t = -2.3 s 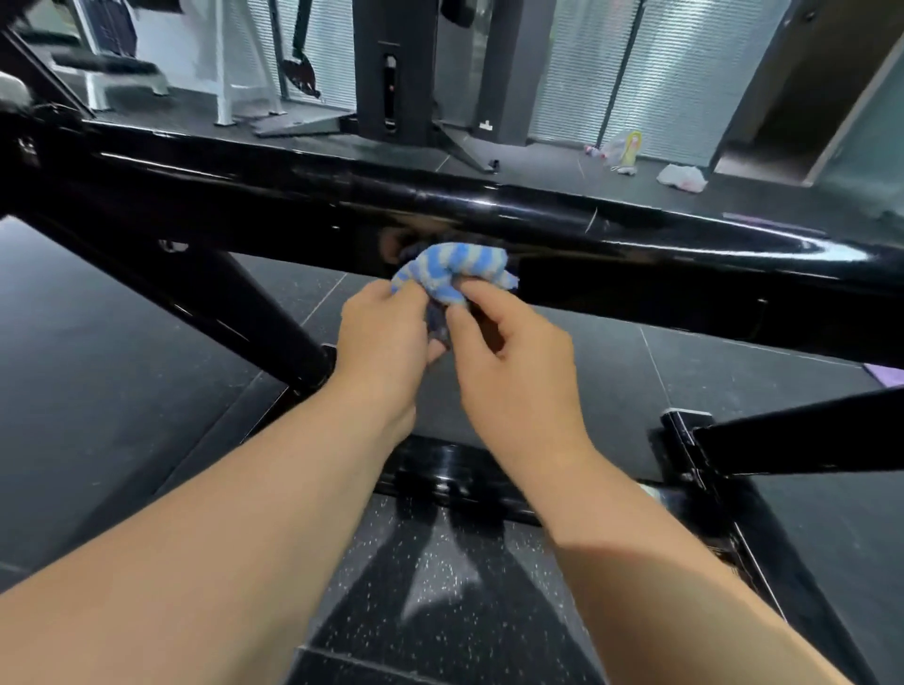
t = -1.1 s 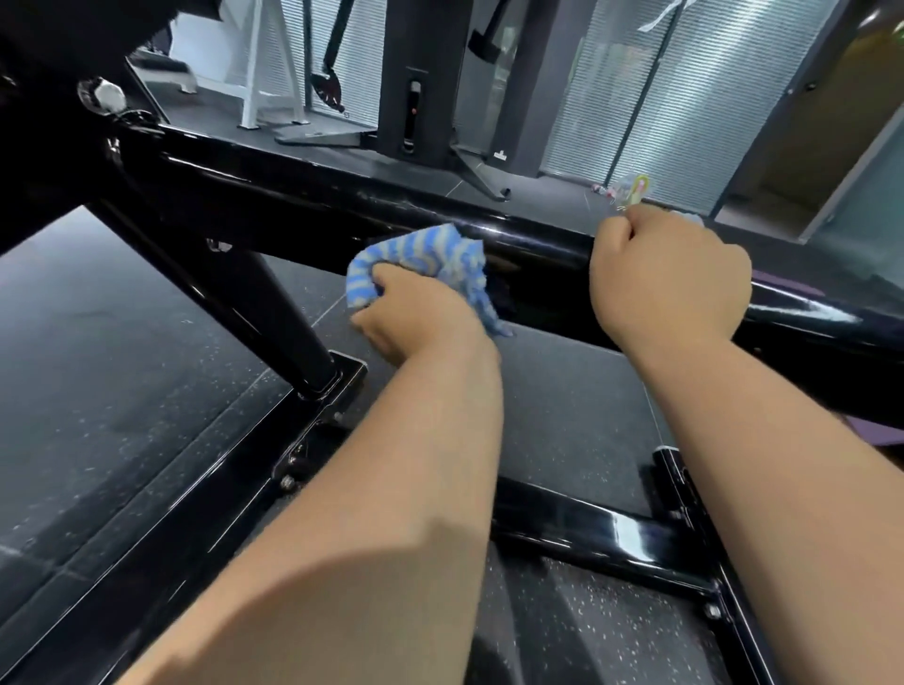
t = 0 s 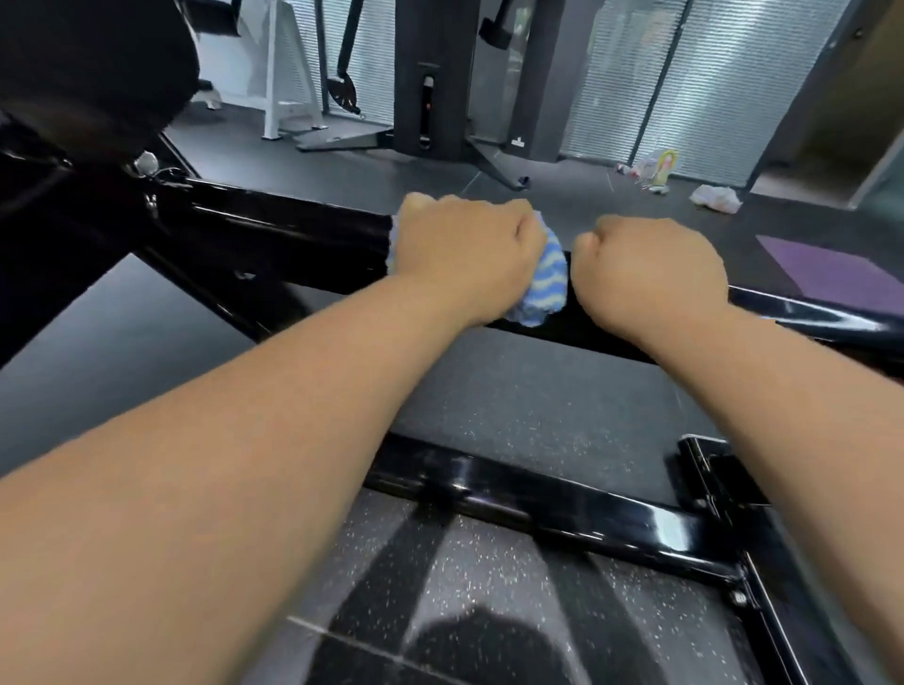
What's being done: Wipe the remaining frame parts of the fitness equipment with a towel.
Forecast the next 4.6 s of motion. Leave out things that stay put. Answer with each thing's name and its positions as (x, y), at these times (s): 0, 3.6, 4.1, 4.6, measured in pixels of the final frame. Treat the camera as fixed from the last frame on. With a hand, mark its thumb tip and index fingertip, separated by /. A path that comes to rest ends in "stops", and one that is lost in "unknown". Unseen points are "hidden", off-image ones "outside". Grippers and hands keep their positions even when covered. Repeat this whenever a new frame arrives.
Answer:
blue and white striped towel: (534, 275) (235, 203) (231, 197) (226, 190)
right hand: (599, 223)/(604, 257) (270, 214)/(240, 236) unknown

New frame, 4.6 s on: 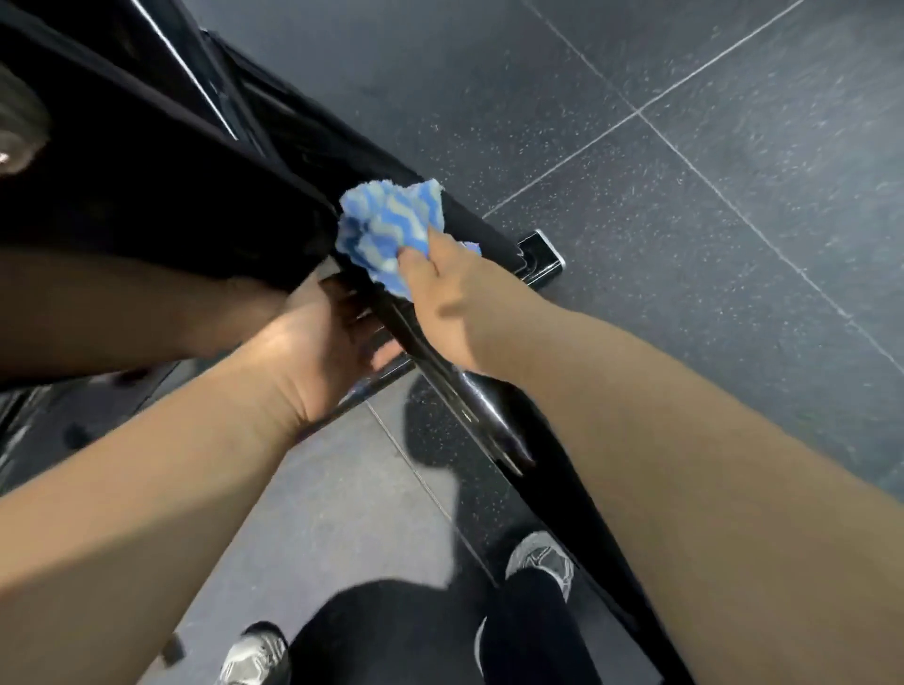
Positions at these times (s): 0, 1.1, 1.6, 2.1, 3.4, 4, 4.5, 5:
blue and white striped towel: (388, 230) (375, 288) (360, 245) (381, 293) (415, 278) (434, 322) (489, 380) (319, 249)
left hand: (350, 235)/(399, 252) (343, 286)/(341, 267) (356, 266)/(345, 235) (357, 265)/(366, 292) (392, 274)/(446, 241) (430, 341)/(448, 316) (366, 278)/(395, 260) (322, 280)/(327, 300)
right hand: (442, 229)/(410, 259) (435, 362)/(442, 339) (401, 365)/(401, 303) (425, 368)/(411, 376) (445, 386)/(448, 389) (441, 358)/(448, 324) (513, 368)/(508, 365) (328, 280)/(318, 257)

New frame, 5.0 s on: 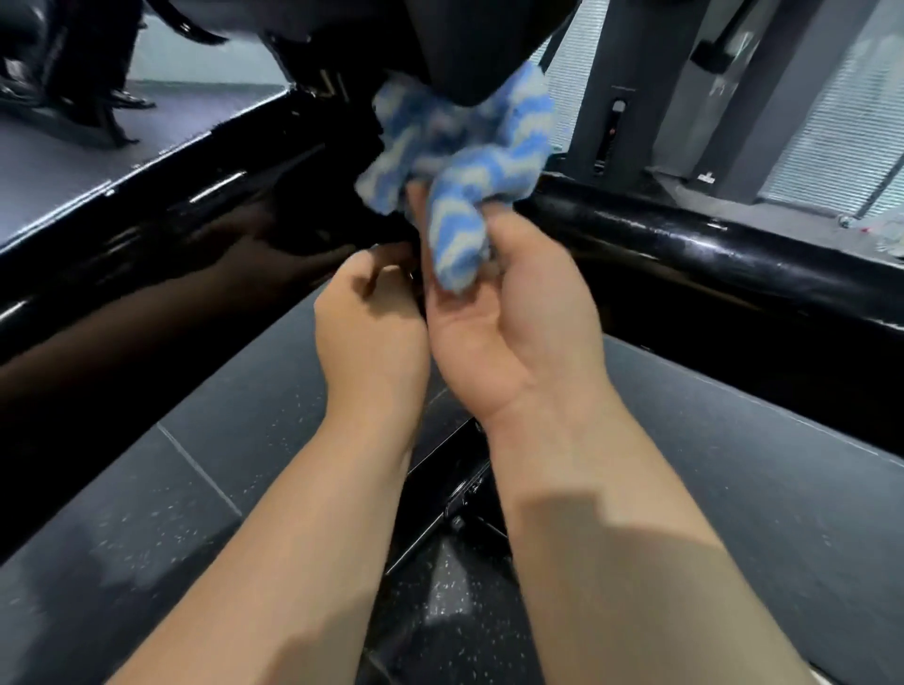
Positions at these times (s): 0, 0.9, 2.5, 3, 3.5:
blue and white striped towel: (459, 162) (404, 173) (412, 292) (383, 279) (342, 262)
left hand: (406, 279)/(431, 274) (275, 131)/(251, 69) (293, 201)/(316, 138) (309, 202)/(345, 185) (237, 229)/(286, 181)
right hand: (453, 219)/(445, 189) (429, 243)/(415, 233) (442, 305)/(447, 297) unknown

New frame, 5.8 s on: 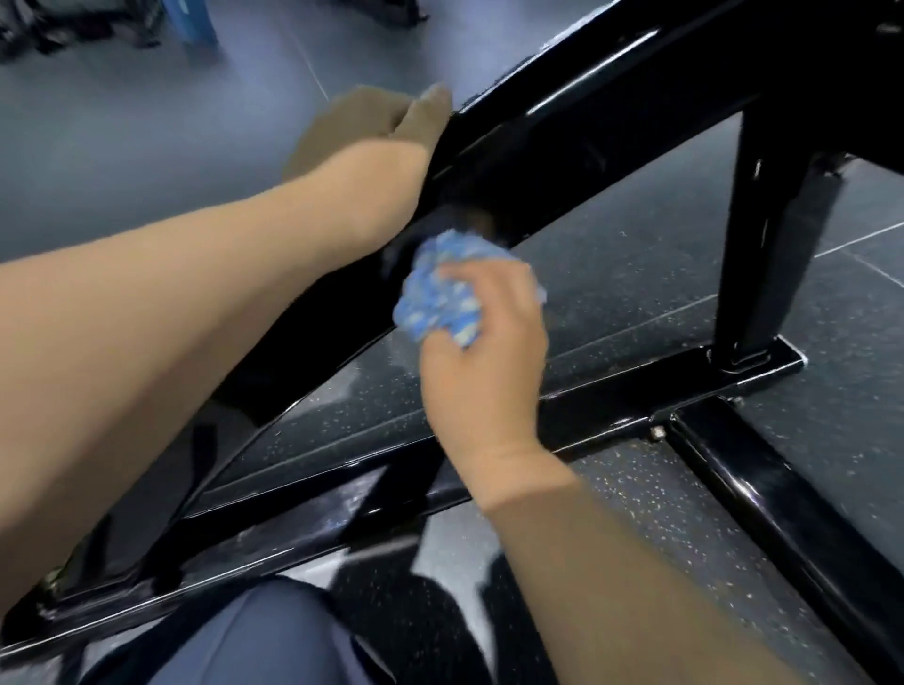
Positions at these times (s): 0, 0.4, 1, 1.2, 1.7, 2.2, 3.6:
blue and white striped towel: (452, 290) (506, 335) (745, 458) (709, 455) (698, 445) (737, 434) (763, 432)
left hand: (442, 72)/(387, 153) (505, 136)/(544, 99) (739, 457)/(736, 464) (699, 452)/(695, 456) (683, 429)/(692, 430) (712, 424)/(720, 415) (767, 451)/(777, 434)
right hand: (452, 323)/(439, 276) (511, 362)/(498, 330) (772, 458)/(763, 450) (740, 442)/(733, 451) (699, 450)/(705, 430) (768, 473)/(801, 449) (846, 523)/(846, 509)

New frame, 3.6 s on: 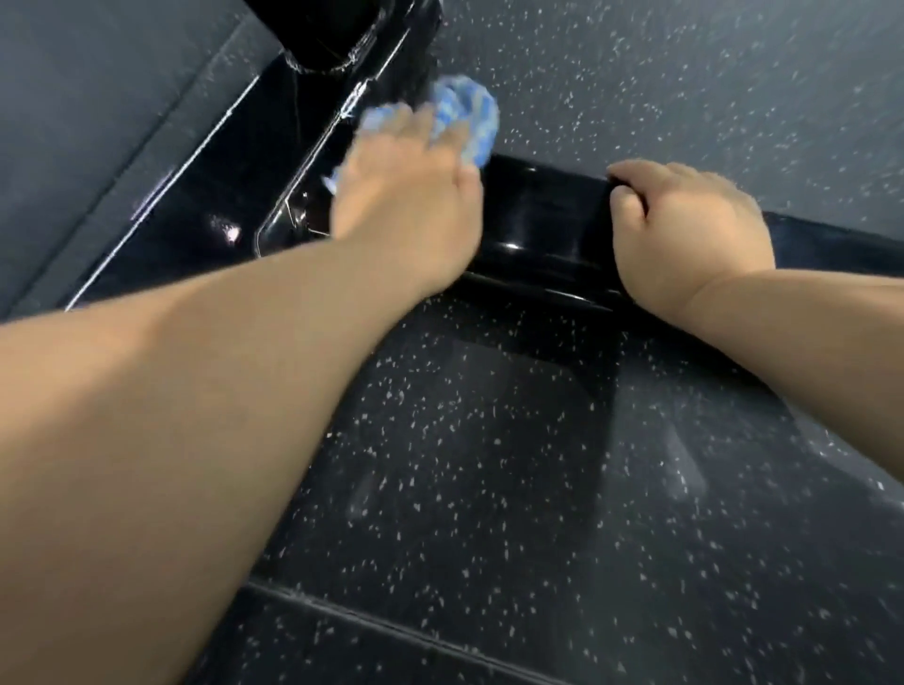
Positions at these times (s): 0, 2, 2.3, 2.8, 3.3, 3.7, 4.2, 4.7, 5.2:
blue and white striped towel: (438, 124) (467, 128) (460, 161) (320, 206) (487, 295) (507, 303) (608, 253) (624, 282) (647, 212)
left hand: (463, 151)/(461, 115) (611, 163)/(601, 182) (506, 201)/(486, 147) (390, 238)/(377, 241) (542, 297)/(512, 298) (501, 277)/(495, 291) (628, 270)/(603, 278) (611, 214)/(654, 141) (577, 197)/(601, 176)
right hand: (622, 181)/(603, 163) (752, 202)/(713, 203) (756, 210)/(718, 200) (712, 202)/(702, 204) (711, 200)/(700, 196) (714, 200)/(700, 196) (779, 176)/(718, 162) (696, 204)/(679, 151) (706, 188)/(675, 196)

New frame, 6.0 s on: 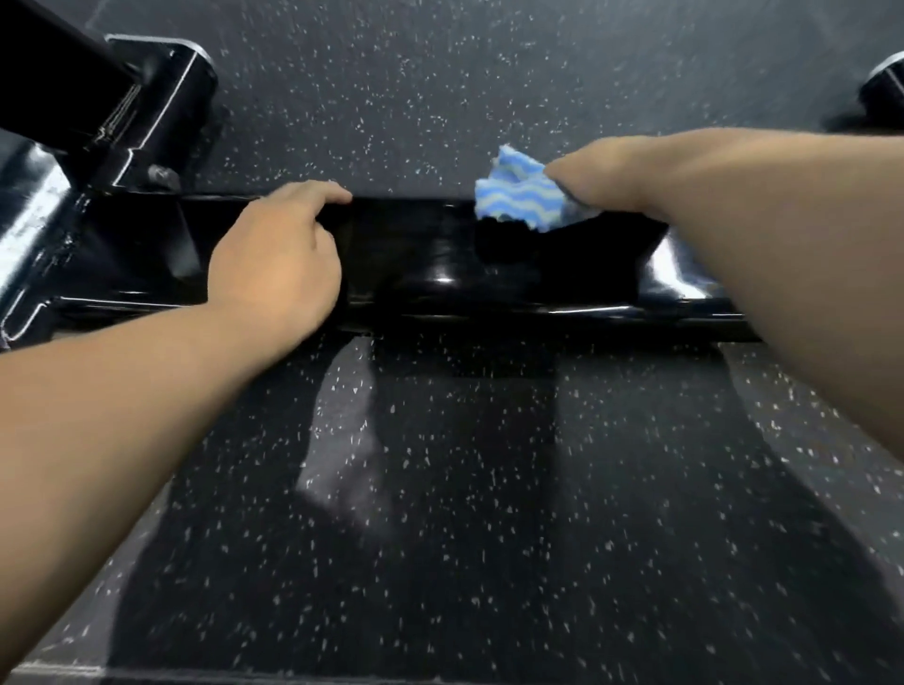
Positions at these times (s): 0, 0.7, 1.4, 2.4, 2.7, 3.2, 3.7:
blue and white striped towel: (525, 195) (315, 296) (650, 293) (705, 210) (637, 201) (794, 240) outside
left hand: (302, 218)/(342, 181) (213, 288)/(273, 223) (384, 272)/(427, 210) (567, 187)/(547, 197) (564, 179)/(548, 195) (619, 175)/(598, 190) (785, 190)/(765, 192)
right hand: (537, 182)/(542, 192) (275, 308)/(259, 208) (648, 329)/(626, 233) (765, 190)/(756, 196) (692, 170)/(695, 178) (833, 213)/(819, 201) outside

